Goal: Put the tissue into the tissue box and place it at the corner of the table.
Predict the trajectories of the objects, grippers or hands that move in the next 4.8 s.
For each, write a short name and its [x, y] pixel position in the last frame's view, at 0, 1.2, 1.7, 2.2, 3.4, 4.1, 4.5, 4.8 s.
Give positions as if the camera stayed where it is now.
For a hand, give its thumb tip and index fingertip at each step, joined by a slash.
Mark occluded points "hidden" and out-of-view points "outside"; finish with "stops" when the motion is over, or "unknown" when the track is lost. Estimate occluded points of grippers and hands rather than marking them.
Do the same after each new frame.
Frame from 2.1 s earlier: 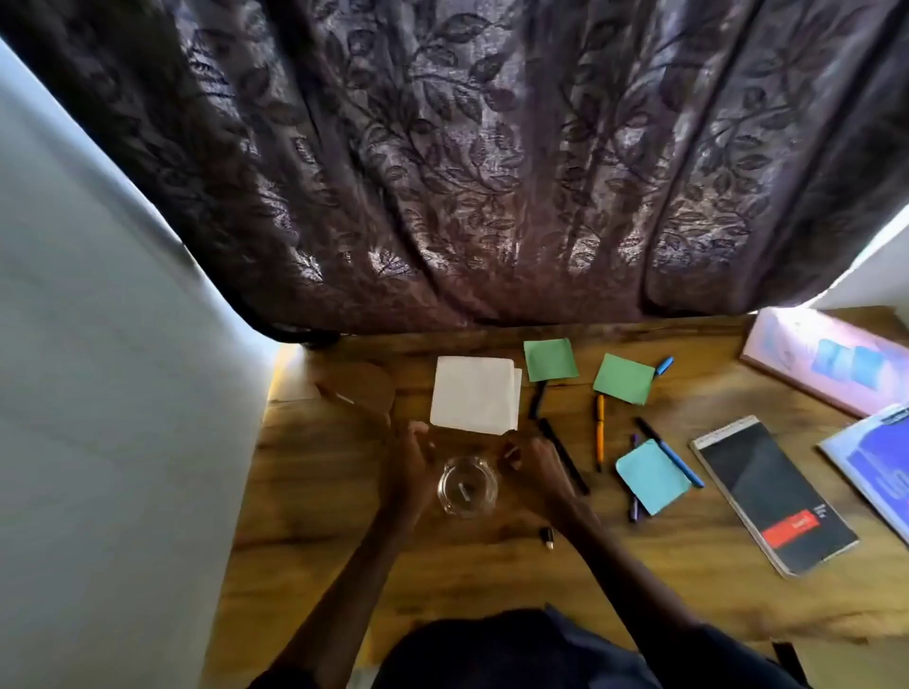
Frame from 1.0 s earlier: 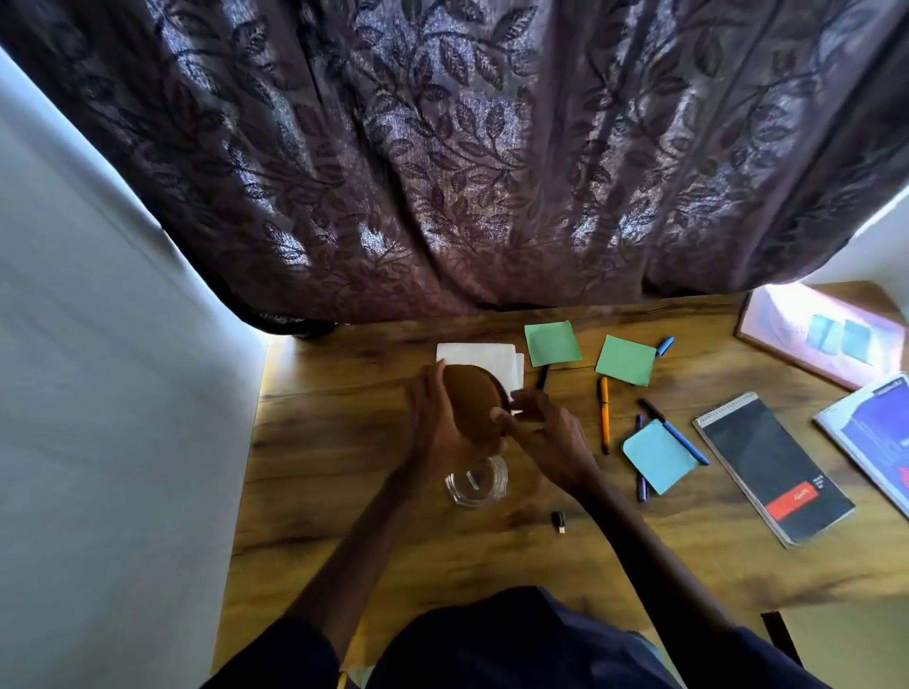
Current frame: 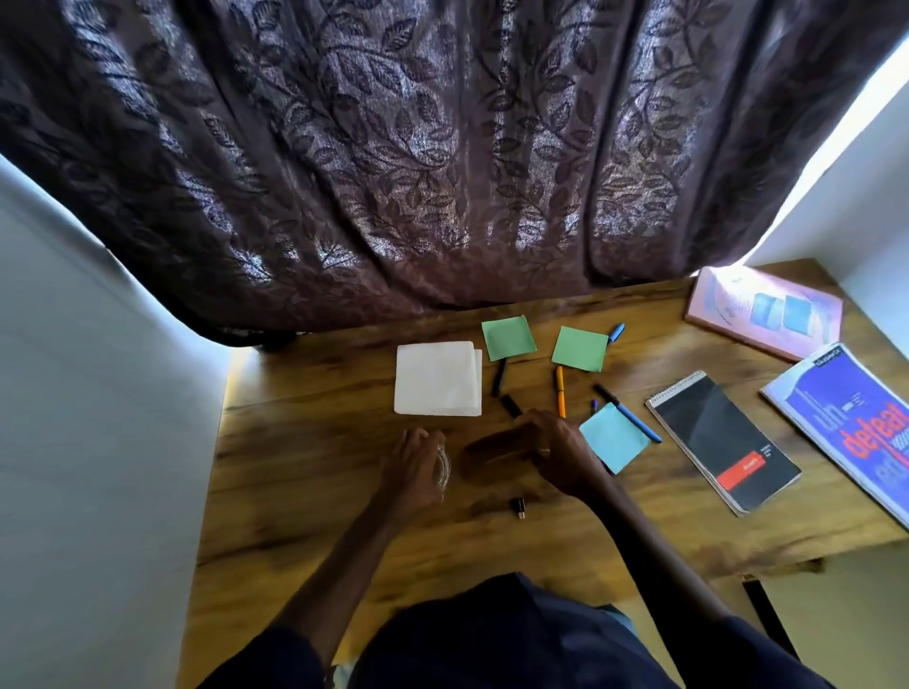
brown wooden tissue holder: [503, 449] [492, 473] stops
white tissues: [438, 378] [438, 375] [443, 378] [445, 381] [437, 340] [444, 346] [450, 351] [468, 379]
clear glass ashtray: [428, 473] [387, 469] stops
left hand: [443, 495]/[442, 438] [419, 392]/[394, 366] [429, 374]/[394, 336] [433, 381]/[397, 338] [428, 352]/[414, 348] [433, 352]/[411, 351] [416, 356]/[415, 367] [428, 373]/[426, 376]
right hand: [535, 458]/[518, 425] [471, 380]/[483, 368] [467, 373]/[485, 362] [471, 376]/[486, 364] [465, 341]/[469, 339] [469, 346]/[474, 337] [476, 345]/[482, 336] [507, 354]/[510, 352]

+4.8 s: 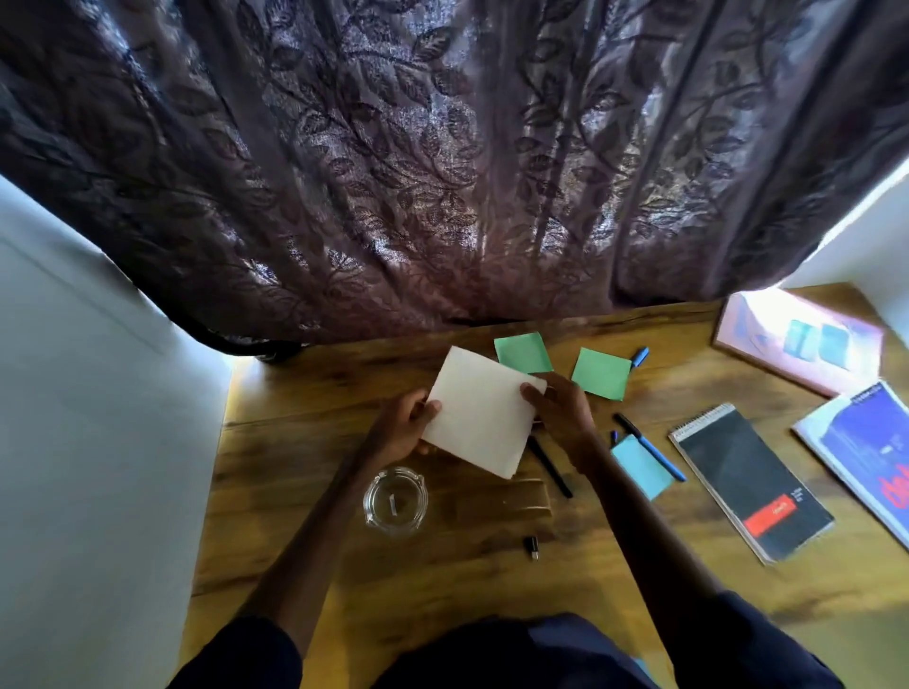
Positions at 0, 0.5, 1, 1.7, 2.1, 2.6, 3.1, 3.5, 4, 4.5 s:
white tissues: [483, 411] [513, 448] [515, 453] [494, 430] [491, 438] [498, 470] [507, 482] stops
left hand: [440, 401]/[438, 402] [452, 452]/[450, 445] [489, 447]/[477, 436] [492, 429]/[491, 420] [492, 435]/[490, 427] [466, 391]/[462, 385] [491, 447]/[483, 430] [488, 499]/[485, 460] [483, 486]/[482, 463] [502, 495]/[492, 452]
right hand: [526, 384]/[528, 380] [570, 419]/[573, 422] [560, 427]/[552, 419] [496, 438]/[496, 419] [495, 443]/[497, 422] [491, 451]/[486, 435] [529, 457]/[520, 449] [515, 470]/[514, 460] stops

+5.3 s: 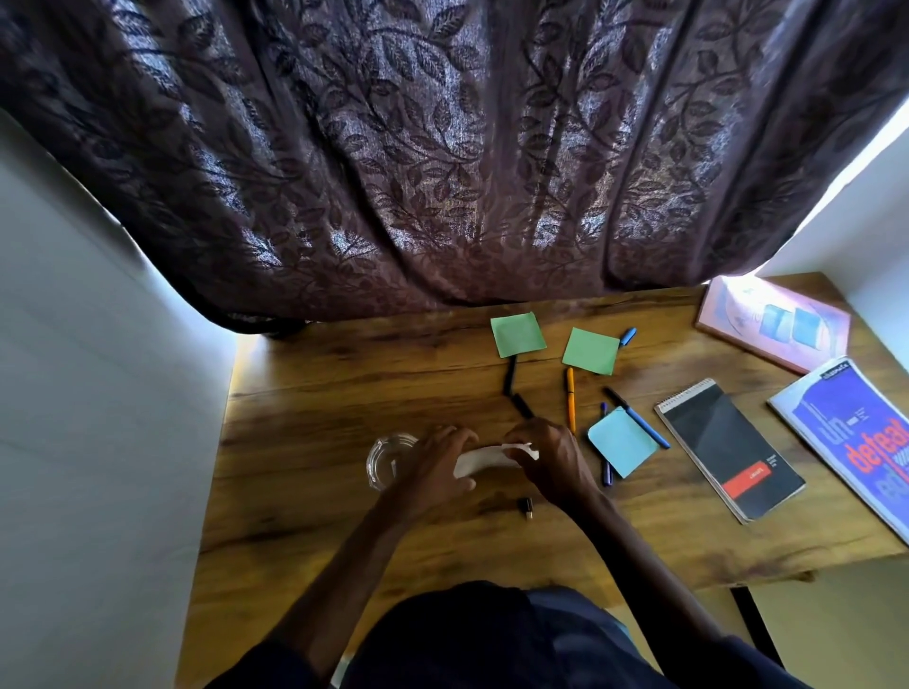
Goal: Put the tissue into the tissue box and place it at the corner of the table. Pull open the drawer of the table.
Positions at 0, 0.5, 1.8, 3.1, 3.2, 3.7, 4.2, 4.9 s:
brown wooden tissue holder: [497, 470] [498, 473] [502, 467] [326, 403] [303, 405] [258, 418] [266, 424] [266, 424]
white tissues: [493, 457] [495, 457] [503, 465] [314, 398] [290, 401] [240, 415] [244, 433] [244, 433]
left hand: [476, 483]/[477, 439] [477, 480]/[477, 436] [507, 475]/[487, 440] [338, 413]/[302, 410] [314, 414]/[278, 415] [264, 422]/[227, 428] [326, 441]/[274, 412] [479, 469]/[488, 455]
right hand: [508, 455]/[507, 444] [502, 457]/[514, 426] [500, 452]/[513, 447] [411, 430]/[407, 439] [400, 430]/[396, 436] [374, 437]/[373, 443] [402, 449]/[397, 455] [525, 479]/[523, 493]

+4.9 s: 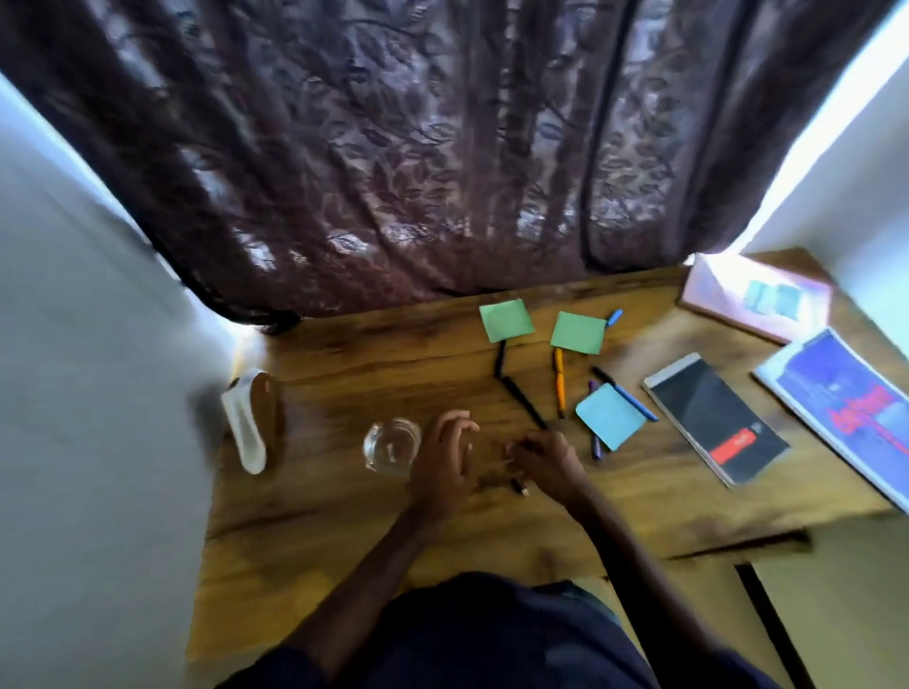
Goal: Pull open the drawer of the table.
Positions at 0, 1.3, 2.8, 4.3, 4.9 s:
wooden table drawer: [717, 553] [828, 542] [888, 580] [893, 683] [876, 666]
left hand: [466, 442]/[474, 428] [690, 545]/[700, 542] [887, 622]/[883, 625] outside outside
right hand: [511, 451]/[509, 463] [831, 526]/[798, 518] [883, 588]/[872, 583] outside outside

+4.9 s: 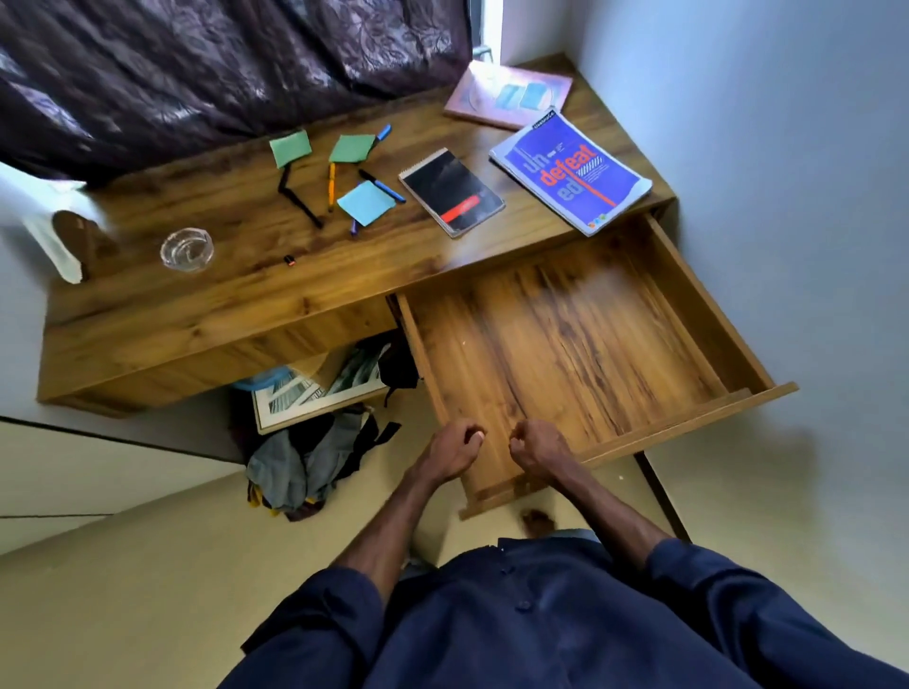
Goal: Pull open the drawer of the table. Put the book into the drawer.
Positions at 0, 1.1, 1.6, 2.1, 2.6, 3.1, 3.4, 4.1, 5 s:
small black USB adapter: [290, 260] [290, 260] [290, 258] [278, 255] [351, 254] [422, 269] [434, 307] [446, 324] [441, 314]
left hand: [481, 434]/[486, 437] [286, 286]/[297, 287] [261, 270]/[263, 233] [263, 259]/[268, 230] [330, 264]/[341, 251] [392, 278]/[405, 272] [407, 284]/[424, 279] [419, 307]/[430, 307] [426, 291]/[432, 286]
right hand: [513, 441]/[512, 450] [331, 272]/[329, 277] [289, 262]/[308, 261] [290, 261]/[295, 260] [353, 251]/[355, 254] [421, 272]/[425, 268] [431, 308]/[437, 306] [441, 323]/[447, 325] [450, 300]/[453, 301]

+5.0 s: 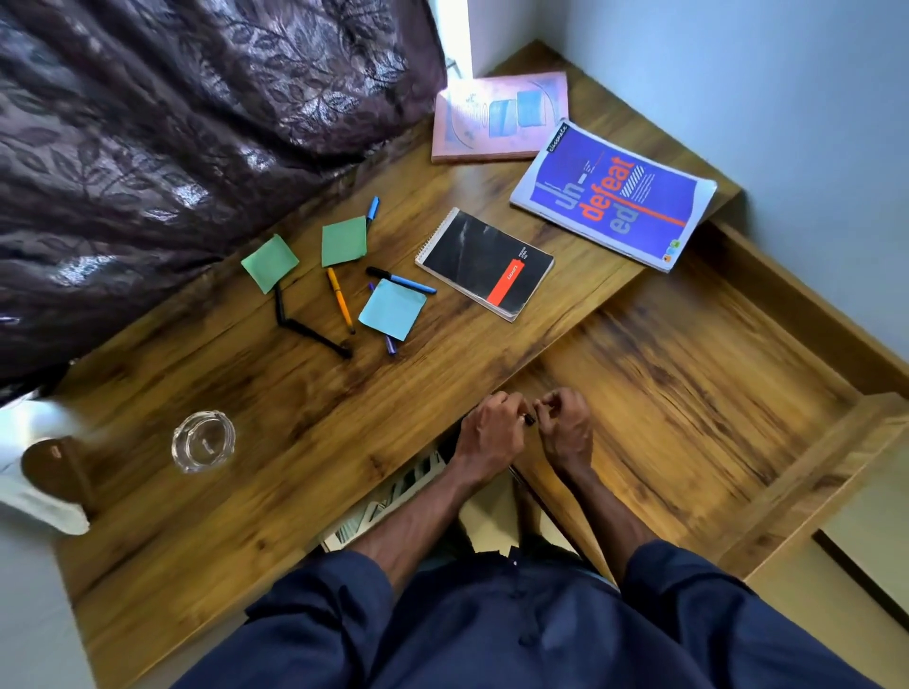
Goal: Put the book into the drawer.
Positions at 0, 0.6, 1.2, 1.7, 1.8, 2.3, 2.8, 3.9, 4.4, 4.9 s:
clear glass ashtray: [203, 440] [203, 440] [203, 440] [203, 440] [203, 440] [224, 426] [285, 336] [228, 390] [153, 511] [141, 535]
left hand: [522, 415]/[525, 405] [432, 369]/[431, 374] [380, 369]/[381, 382] [242, 414]/[244, 413] [204, 422]/[201, 416] [200, 431]/[203, 455] [263, 350]/[244, 345] [209, 407]/[217, 408] [114, 526]/[125, 533] [102, 555]/[113, 568]
right hand: [539, 403]/[545, 404] [474, 356]/[484, 359] [407, 362]/[416, 364] [288, 396]/[284, 391] [275, 388]/[271, 387] [274, 397]/[284, 390] [305, 328]/[300, 330] [228, 372]/[233, 375] [183, 478]/[207, 480] [146, 519]/[166, 516]

